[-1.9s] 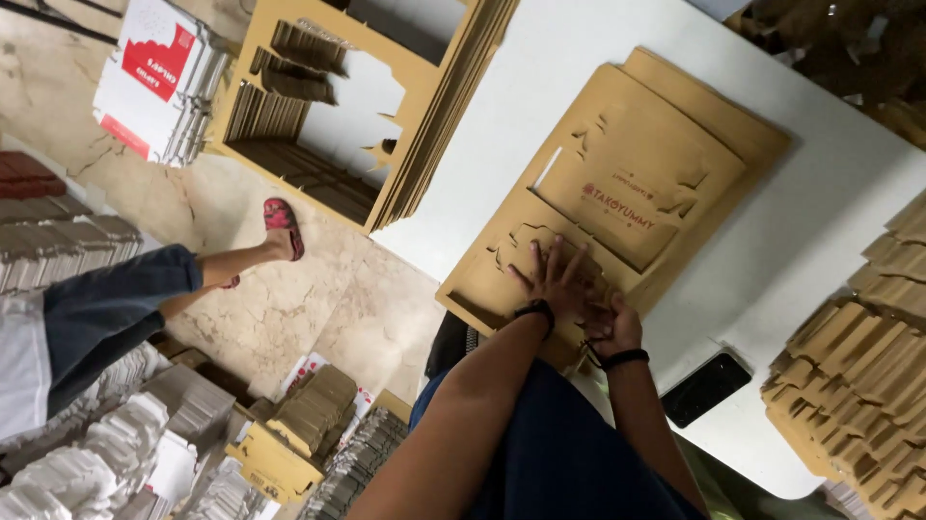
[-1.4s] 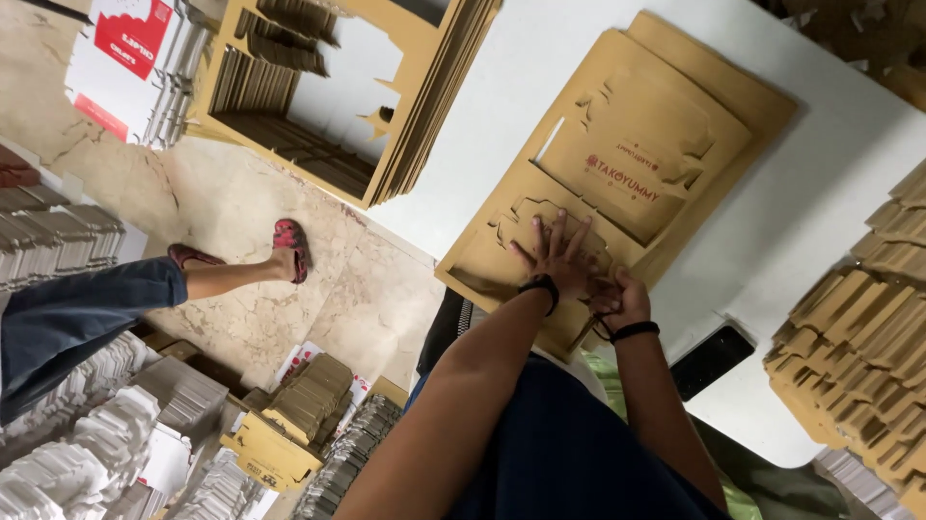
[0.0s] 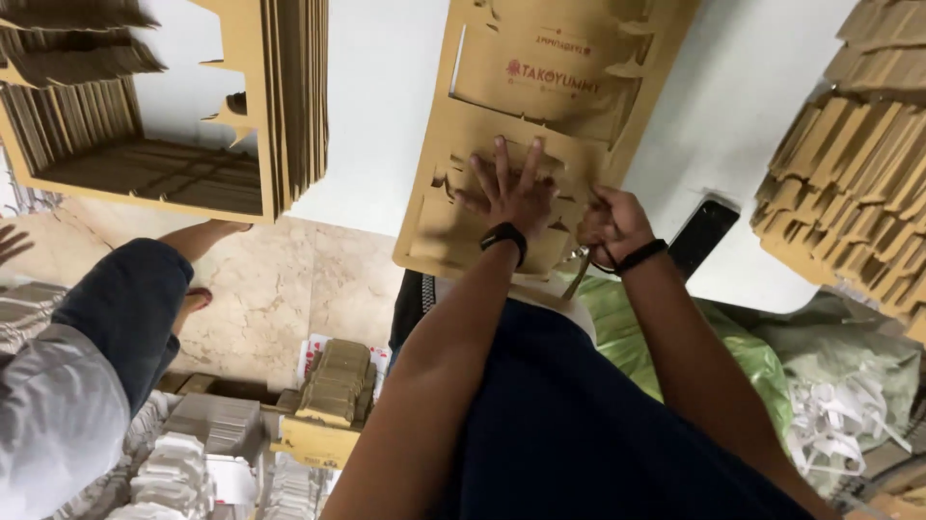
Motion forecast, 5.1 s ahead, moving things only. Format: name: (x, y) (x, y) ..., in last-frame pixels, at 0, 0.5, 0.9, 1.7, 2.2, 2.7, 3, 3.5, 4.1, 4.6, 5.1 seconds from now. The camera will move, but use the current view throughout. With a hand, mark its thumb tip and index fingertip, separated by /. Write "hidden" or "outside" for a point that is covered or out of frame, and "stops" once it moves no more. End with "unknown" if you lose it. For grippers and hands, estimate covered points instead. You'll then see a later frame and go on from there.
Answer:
brown cardboard offcut frame: (527, 127) (534, 128) (525, 135) (531, 135) (542, 151) (536, 179) (532, 217) (514, 264) (445, 351) (311, 500) (158, 444)
cut-out Takoyummy box blanks: (528, 130) (533, 132) (533, 132) (533, 132) (545, 135) (541, 153) (538, 176) (521, 188) (513, 199) stops
left hand: (551, 182)/(533, 139) (496, 146)/(460, 92) (480, 143)/(466, 100) (469, 143)/(463, 103) (485, 169)/(485, 125) (480, 206)/(483, 165) (475, 245)/(473, 204) (448, 289)/(438, 252) (381, 367)/(371, 340) (230, 516)/(182, 513) (51, 488)/outside
right hand: (594, 185)/(597, 202) (604, 179)/(595, 202) (584, 193)/(567, 220) (594, 183)/(594, 178) (578, 192)/(620, 149) (569, 197)/(587, 155) (579, 234)/(594, 191) (568, 281)/(582, 241) (502, 360)/(527, 332) (417, 491)/(416, 487) (304, 428)/(287, 392)

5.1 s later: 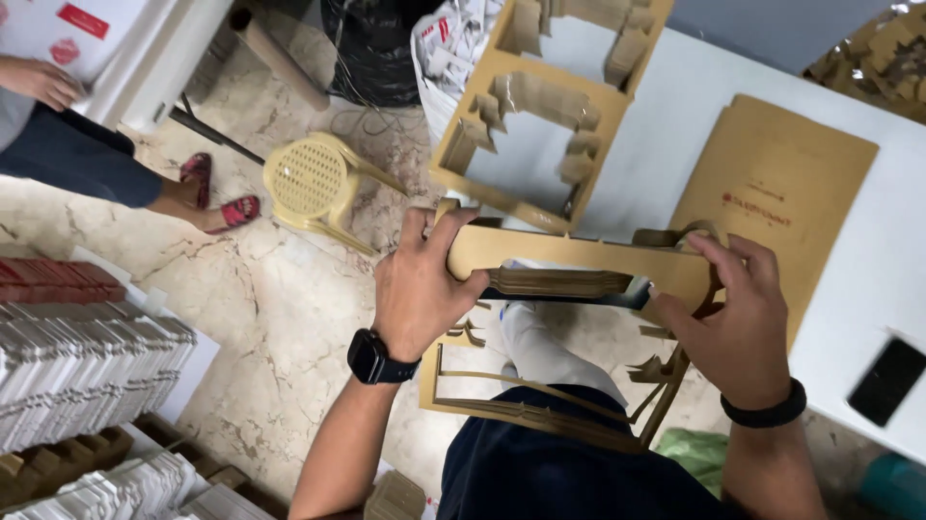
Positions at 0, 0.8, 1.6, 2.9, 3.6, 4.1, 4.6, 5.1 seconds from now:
brown cardboard offcut frame: (579, 259) (588, 26) (555, 95) (563, 89) (561, 98) (561, 75) (563, 96) (555, 98)
left hand: (477, 275)/(470, 215) (502, 31)/outside (503, 94)/(504, 67) (495, 92)/(507, 74) (500, 93)/(509, 73) (500, 86)/(512, 14) (501, 97)/(511, 70) (496, 94)/(508, 79)
right hand: (662, 299)/(691, 242) (648, 81)/(691, 32) (591, 138)/(615, 111) (598, 191)/(610, 192) (584, 181)/(613, 162) (575, 186)/(601, 149) (607, 137)/(611, 126) (602, 125)/(618, 105)

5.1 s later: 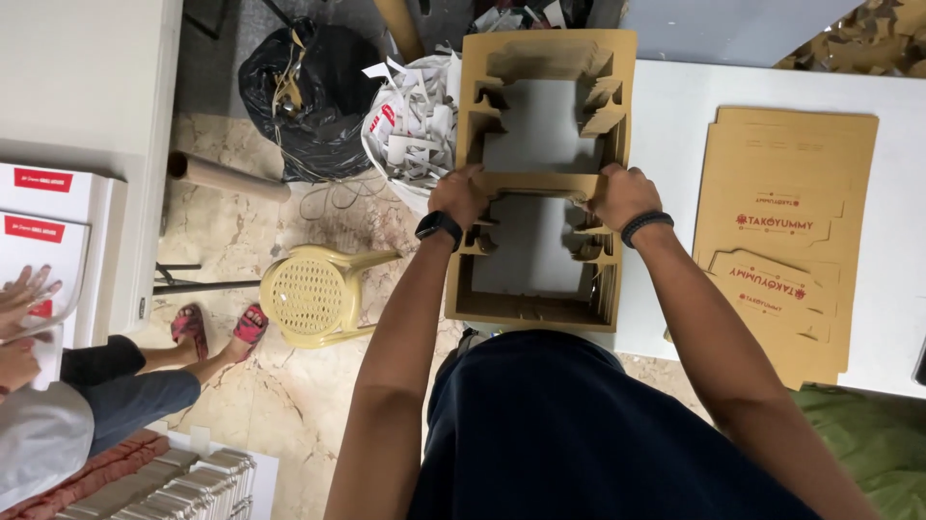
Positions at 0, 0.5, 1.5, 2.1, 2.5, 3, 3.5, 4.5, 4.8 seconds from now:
brown cardboard offcut frame: (538, 183) (539, 187) (574, 192) (581, 198) (582, 196) (577, 91) (578, 188) (544, 187) (542, 189)
left hand: (475, 193)/(481, 172) (486, 194)/(443, 136) (510, 211)/(511, 160) (518, 209)/(515, 178) (514, 201)/(513, 176) (470, 114)/(472, 61) (490, 207)/(494, 158) (487, 202)/(482, 173) (486, 204)/(480, 181)
right hand: (598, 205)/(605, 176) (584, 209)/(614, 165) (634, 234)/(651, 202) (631, 241)/(656, 210) (642, 244)/(669, 219) (639, 135)/(703, 78) (635, 226)/(676, 181) (589, 209)/(606, 180) (594, 212)/(609, 181)

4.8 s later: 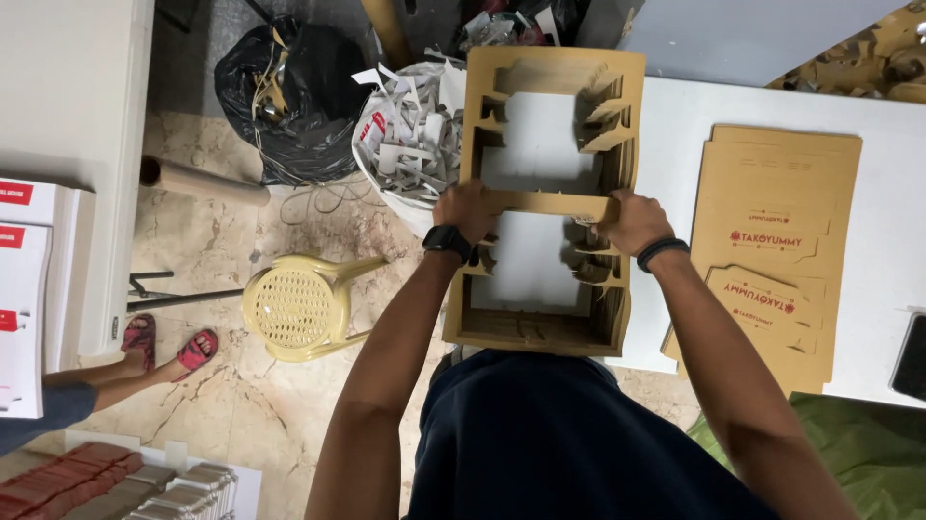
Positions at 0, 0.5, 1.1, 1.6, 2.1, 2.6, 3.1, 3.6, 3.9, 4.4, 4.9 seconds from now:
cut-out Takoyummy box blanks: (752, 328) (752, 328) (752, 328) (752, 328) (752, 328) (744, 341) (766, 345) outside outside outside outside
left hand: (488, 218)/(480, 194) (474, 206)/(479, 188) (474, 210)/(476, 182) (481, 213)/(474, 179) (395, 245)/(358, 224) (425, 450)/(403, 452) (497, 467)/(480, 459) (742, 500)/(701, 440) (909, 510)/(878, 453) outside (899, 395)/(870, 369)
right hand: (601, 230)/(615, 198) (632, 245)/(647, 239) (611, 348)/(621, 338) (628, 340)/(643, 319) (754, 402)/(754, 395) (768, 386)/(762, 393) (809, 378)/(805, 373) outside outside outside outside

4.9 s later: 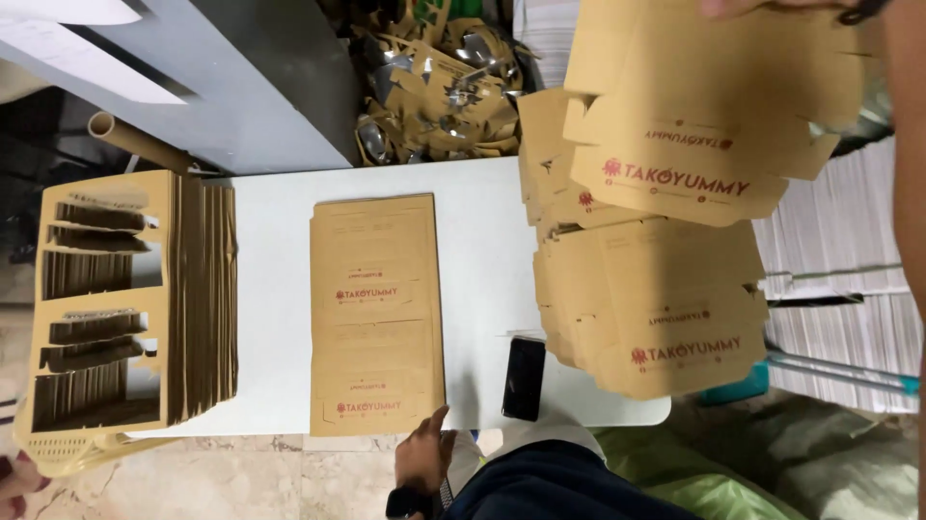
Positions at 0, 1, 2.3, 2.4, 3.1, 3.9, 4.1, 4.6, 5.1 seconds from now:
cut-out Takoyummy box blanks: (709, 94) (549, 333) hidden hidden hidden hidden hidden hidden hidden
left hand: (455, 428)/(447, 406) (341, 453)/(331, 446) (301, 406)/(301, 397) (302, 406)/(301, 397) (301, 407)/(297, 403) (319, 405)/(316, 402) (317, 407)/(316, 403) (317, 429)/(307, 393) (327, 426)/(320, 398)
right hand: (701, 30)/(680, 26) (558, 366)/(543, 343) (415, 404)/(435, 395) (417, 402)/(436, 393) (428, 407)/(443, 399) (425, 399)/(440, 389) (427, 398)/(441, 390) (429, 417)/(432, 383) (435, 421)/(440, 385)

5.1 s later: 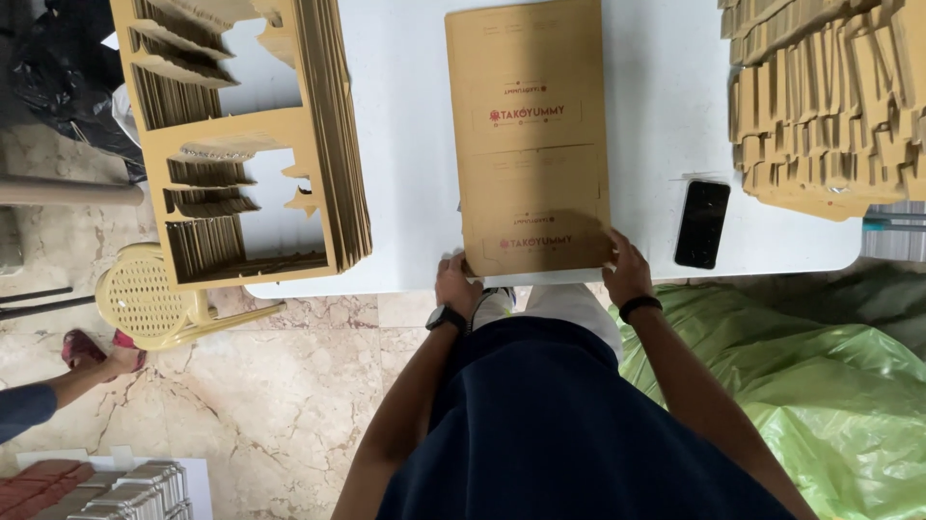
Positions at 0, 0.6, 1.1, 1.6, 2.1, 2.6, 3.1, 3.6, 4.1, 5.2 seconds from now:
batch of die-cut Takoyummy cardboard sheets: (531, 144) (530, 149) (525, 147) (526, 150) (527, 149) (531, 146) (528, 124) (535, 139) (539, 183) (544, 181)
left hand: (479, 281)/(464, 254) (476, 272)/(471, 255) (479, 266)/(469, 257) (483, 265)/(465, 258) (476, 243)/(467, 251) (496, 223)/(492, 223) (484, 183)/(486, 190) (492, 212)/(496, 224) (481, 253)/(451, 194) (503, 228)/(487, 216)
right hand: (606, 270)/(611, 232) (604, 261)/(613, 242) (607, 251)/(613, 241) (608, 248)/(613, 242) (611, 246)/(614, 244) (651, 249)/(646, 243) (612, 178)/(609, 160) (657, 247)/(627, 201) (621, 208)/(618, 201) (606, 217)/(612, 208)

